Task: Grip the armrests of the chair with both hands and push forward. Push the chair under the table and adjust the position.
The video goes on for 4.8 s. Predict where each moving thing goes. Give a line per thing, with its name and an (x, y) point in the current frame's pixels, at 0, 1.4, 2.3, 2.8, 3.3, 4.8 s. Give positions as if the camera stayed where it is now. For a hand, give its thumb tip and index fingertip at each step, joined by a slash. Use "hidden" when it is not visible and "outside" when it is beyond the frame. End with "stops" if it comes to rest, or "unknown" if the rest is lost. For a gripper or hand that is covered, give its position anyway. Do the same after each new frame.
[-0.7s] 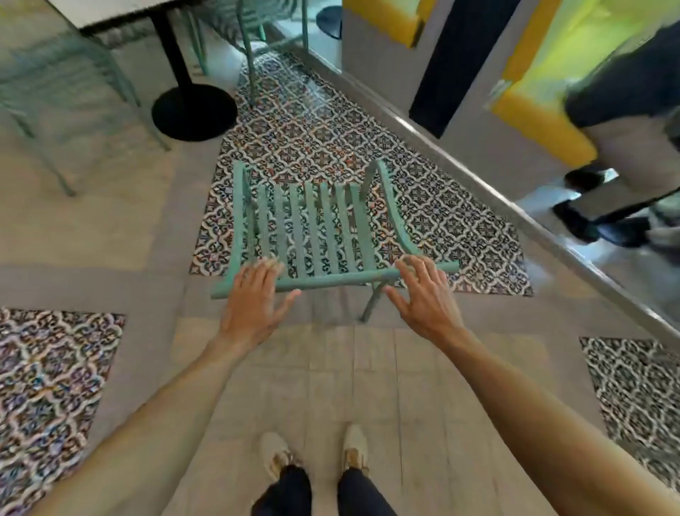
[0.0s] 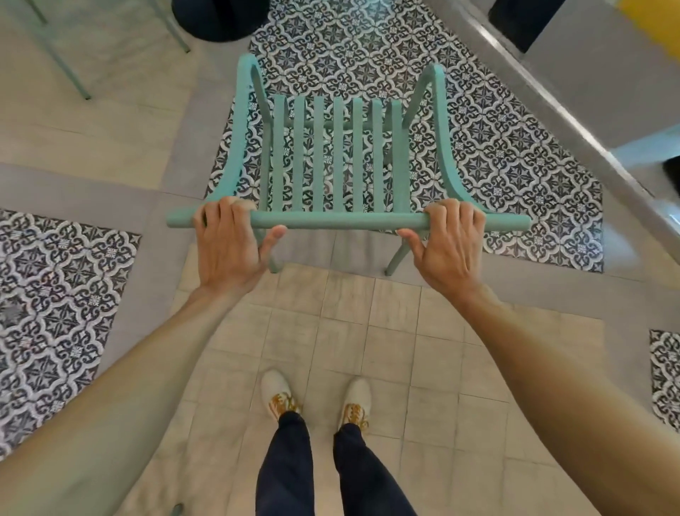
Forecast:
mint green slatted armchair: (340, 170) outside outside outside outside outside
left hand: (275, 219)/(242, 210) (304, 55)/(277, 61) outside outside outside outside
right hand: (408, 222)/(433, 217) (413, 24)/(431, 33) outside outside outside outside

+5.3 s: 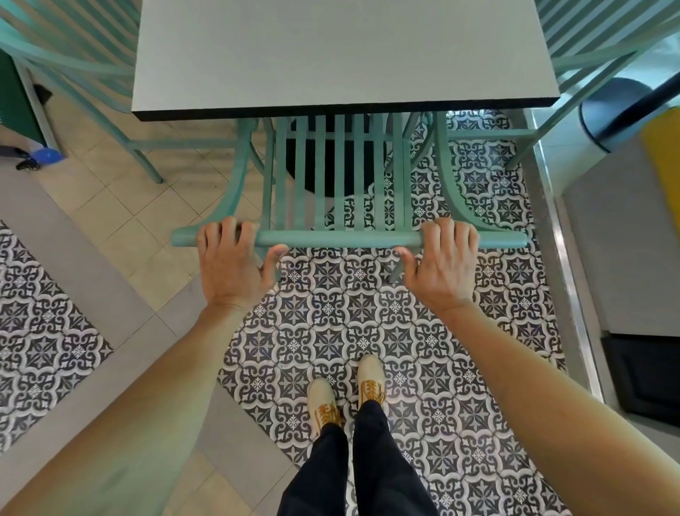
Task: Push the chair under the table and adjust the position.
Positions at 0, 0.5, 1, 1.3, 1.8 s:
left hand: (278, 235)/(248, 235) (296, 242)/(263, 243) (302, 230)/(271, 230) (300, 230)/(268, 229) (297, 231)/(265, 229)
right hand: (409, 238)/(431, 235) (422, 240)/(446, 229) (428, 225)/(451, 218) (425, 227)/(448, 220) (423, 228)/(445, 222)

